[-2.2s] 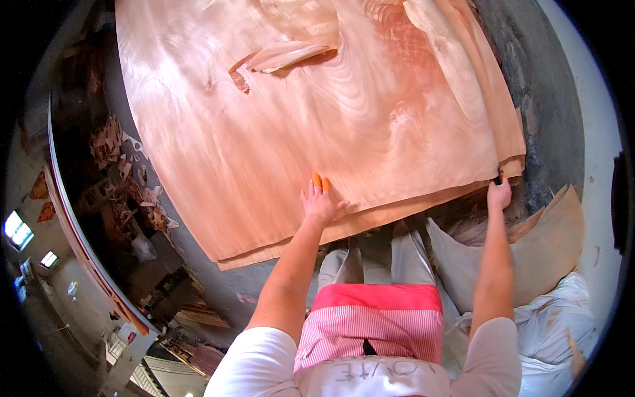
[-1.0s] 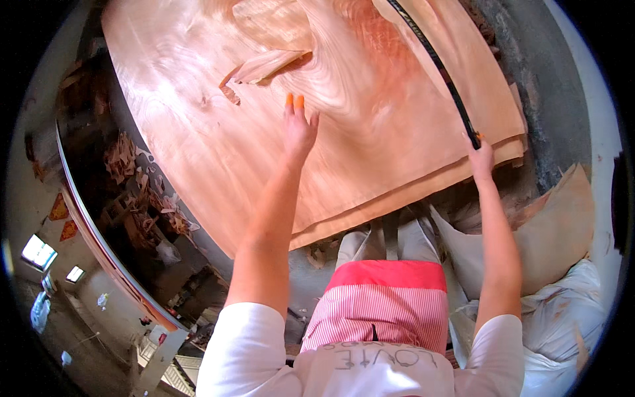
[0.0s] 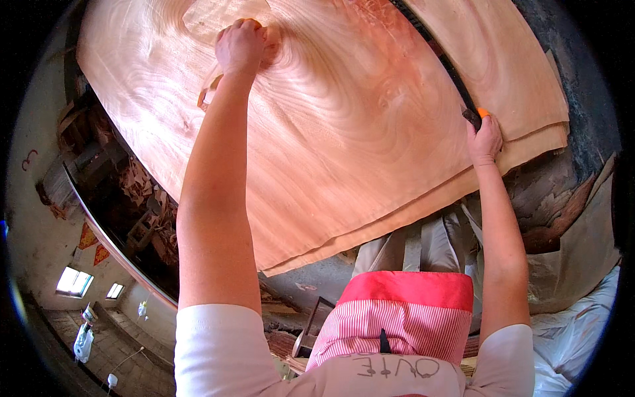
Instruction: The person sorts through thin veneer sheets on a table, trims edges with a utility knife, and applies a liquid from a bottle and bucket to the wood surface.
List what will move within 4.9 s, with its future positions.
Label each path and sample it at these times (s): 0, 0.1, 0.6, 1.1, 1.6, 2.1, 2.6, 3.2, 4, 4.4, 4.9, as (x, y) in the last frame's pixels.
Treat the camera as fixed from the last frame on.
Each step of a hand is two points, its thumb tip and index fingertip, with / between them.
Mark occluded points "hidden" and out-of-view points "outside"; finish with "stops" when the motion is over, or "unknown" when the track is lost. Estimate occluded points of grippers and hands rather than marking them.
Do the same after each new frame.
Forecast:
long black rod: (437, 50) (437, 50) outside (67, 201) (163, 371) (159, 348) (167, 359) outside (168, 351) (158, 329) (158, 329)
torn veneer scrap: (264, 48) (259, 52) (318, 227) (322, 304) (300, 338) (291, 336) (271, 330) (302, 333) (268, 310) (265, 309) (225, 300)
small black utility knife: (470, 117) (470, 118) hidden hidden hidden hidden hidden hidden hidden hidden (241, 371)
left hand: (264, 30)/(259, 29) (264, 40)/(260, 38) (356, 287)/(359, 281) (323, 356)/(318, 350) (299, 378)/(295, 374) (272, 364)/(270, 361) (262, 363)/(260, 361) (283, 370)/(281, 368) (250, 350)/(249, 349) (242, 346)/(241, 344) (219, 341)/(220, 339)
right hand: (470, 118)/(480, 109) (469, 119)/(480, 109) (480, 133)/(486, 126) (456, 321)/(460, 320) (426, 345)/(433, 341) (381, 377)/(396, 372) (425, 368)/(437, 362) (429, 364)/(441, 352) (361, 379)/(378, 369) (363, 384)/(381, 377) (247, 358)/(259, 357)

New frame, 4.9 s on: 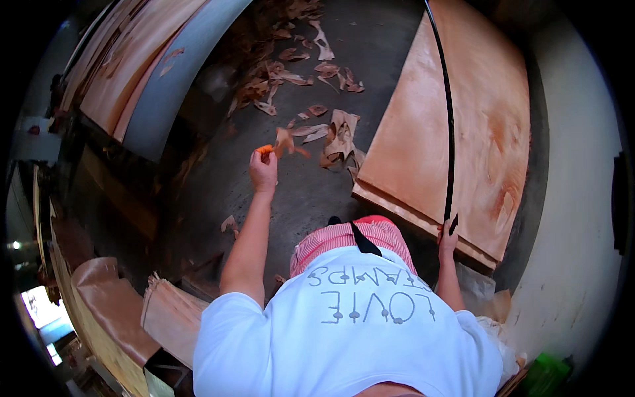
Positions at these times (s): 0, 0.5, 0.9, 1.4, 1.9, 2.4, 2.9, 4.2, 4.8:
long black rod: (449, 109) (358, 41) (284, 8) (221, 4) (174, 27) (154, 46) (155, 40) stops
torn veneer scrap: (286, 142) (283, 107) (283, 107) hidden hidden hidden hidden hidden hidden
small black utility knife: (453, 224) (386, 114) (309, 56) (227, 64) (163, 66) (145, 81) (132, 85) stops
wide bundle of veneer sheets: (174, 318) (174, 318) (174, 318) (174, 318) (174, 318) (174, 318) (174, 318) (169, 345) (177, 363)
left hand: (274, 153)/(268, 152) (252, 154)/(242, 146) (217, 136)/(212, 135) (185, 118)/(186, 118) (163, 161)/(165, 165) (195, 172)/(197, 178) (186, 256)/(188, 265) (178, 345)/(179, 346) (183, 370)/(185, 365)
right hand: (448, 221)/(440, 230) (382, 116)/(379, 129) (307, 62)/(306, 75) (224, 48)/(223, 56) (155, 61)/(156, 69) (137, 80)/(139, 86) (141, 105)/(136, 100) (158, 284)/(160, 285) (163, 294)/(165, 295)

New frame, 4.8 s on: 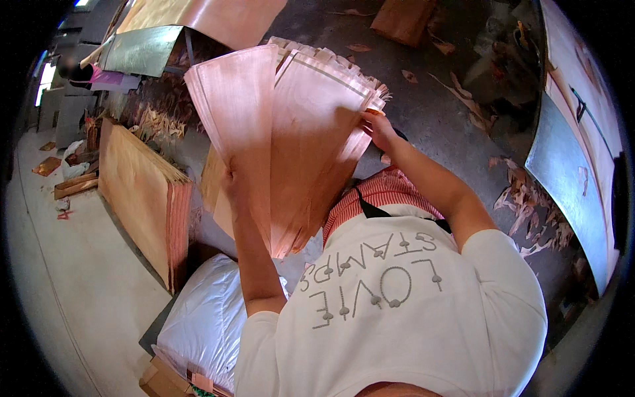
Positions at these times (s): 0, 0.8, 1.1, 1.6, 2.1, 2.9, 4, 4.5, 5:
wide bundle of veneer sheets: (241, 144) (268, 138) (272, 134) (283, 144) (287, 143) (285, 143) (254, 134) (234, 133) (221, 139)
left hand: (233, 160)/(239, 155) (303, 170)/(293, 157) (299, 163)/(296, 155) (299, 170)/(294, 155) (312, 173)/(298, 154) (316, 173)/(298, 155) (239, 164)/(238, 159) (214, 157)/(218, 156) (203, 170)/(207, 168)
right hand: (361, 113)/(358, 112) (314, 102)/(313, 106) (359, 123)/(358, 123) (345, 136)/(355, 127) (335, 148)/(347, 126) (360, 100)/(367, 95) (366, 101)/(358, 102) (357, 92)/(360, 82) (334, 83)/(343, 80)

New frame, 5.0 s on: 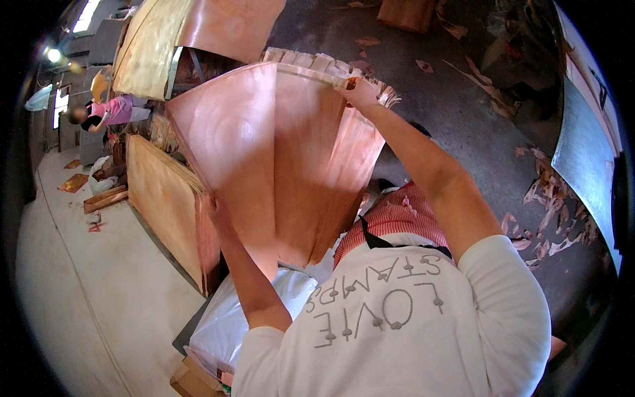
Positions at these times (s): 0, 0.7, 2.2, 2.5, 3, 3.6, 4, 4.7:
wide bundle of veneer sheets: (231, 159) (222, 170) (256, 153) (256, 150) (253, 151) (251, 177) (251, 177) (245, 177)
bundle of veneer strips: (313, 159) (292, 163) (302, 183) (302, 183) (302, 183) (302, 183) (295, 192) (284, 193)
left hand: (217, 192)/(221, 189) (214, 203)/(219, 198) (256, 175)/(238, 169) (255, 176)/(240, 169) (259, 178)/(242, 170) (262, 187)/(243, 173) (270, 184)/(245, 166) (266, 173)/(251, 161)
right hand: (337, 90)/(348, 85) (326, 86)/(328, 84) (316, 119)/(322, 111) (296, 125)/(307, 114) (275, 160)/(278, 150) (345, 125)/(350, 105) (339, 104)/(347, 95) (275, 86)/(274, 89)

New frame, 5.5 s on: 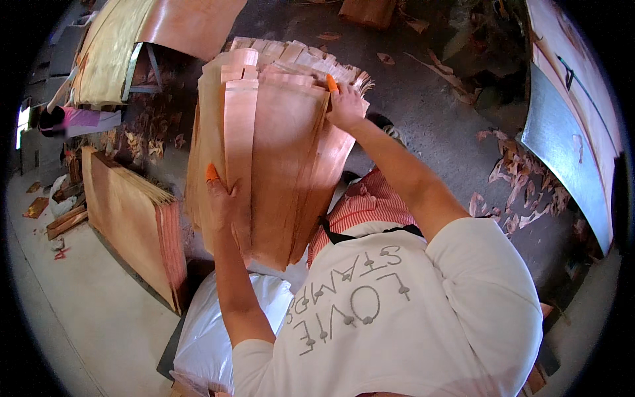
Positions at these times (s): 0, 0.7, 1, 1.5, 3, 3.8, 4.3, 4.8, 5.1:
wide bundle of veneer sheets: (220, 154) (206, 163) (206, 161) (207, 164) (217, 159) (220, 164) (223, 160) (220, 150) (215, 150)
bundle of veneer strips: (288, 164) (251, 177) (247, 178) (253, 173) (286, 154) (299, 163) (301, 164) (284, 164) (270, 167)
left hand: (239, 182)/(212, 165) (230, 180)/(212, 167) (229, 172)/(219, 162) (232, 180)/(214, 170) (245, 199)/(211, 189) (245, 190)/(215, 184) (244, 185)/(210, 181) (242, 190)/(206, 184) (240, 195)/(204, 188)
right hand: (332, 110)/(336, 89) (228, 95)/(234, 89) (222, 89)/(221, 84) (230, 98)/(231, 90) (236, 162)/(222, 157) (334, 100)/(340, 83) (339, 104)/(347, 86) (297, 71)/(292, 93) (274, 68)/(257, 90)

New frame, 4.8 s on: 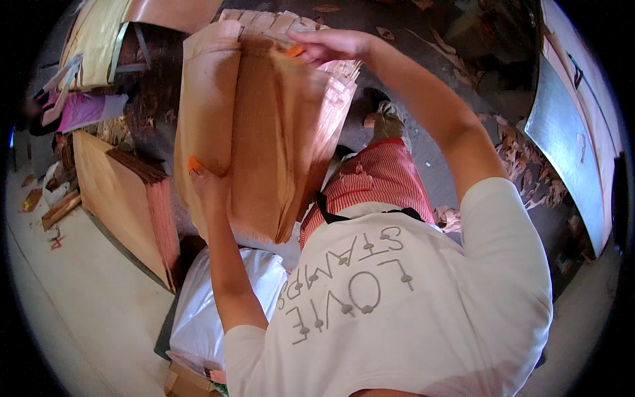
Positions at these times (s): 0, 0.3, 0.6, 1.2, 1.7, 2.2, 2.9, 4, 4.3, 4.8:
wide bundle of veneer sheets: (208, 124) (204, 124) (208, 120) (210, 122) (209, 119) (204, 135) (178, 146) (211, 146) (209, 147) (212, 130)
bundle of veneer strips: (273, 139) (257, 143) (271, 149) (292, 141) (285, 131) (282, 132) (213, 188) outside hidden hidden
left hand: (230, 165)/(193, 160) (229, 170)/(192, 163) (228, 168)/(192, 160) (232, 166)/(193, 158) (233, 162)/(196, 157) (222, 161)/(198, 159) (203, 179)/(180, 184) (231, 163)/(207, 157) (239, 167)/(205, 162) (223, 157)/(189, 152)
right hand: (290, 41)/(284, 64) (264, 37)/(246, 61) (274, 85)/(261, 76) (353, 67)/(333, 68) (313, 62)/(316, 68) (303, 68)/(304, 66) (156, 131)/(159, 111) unknown

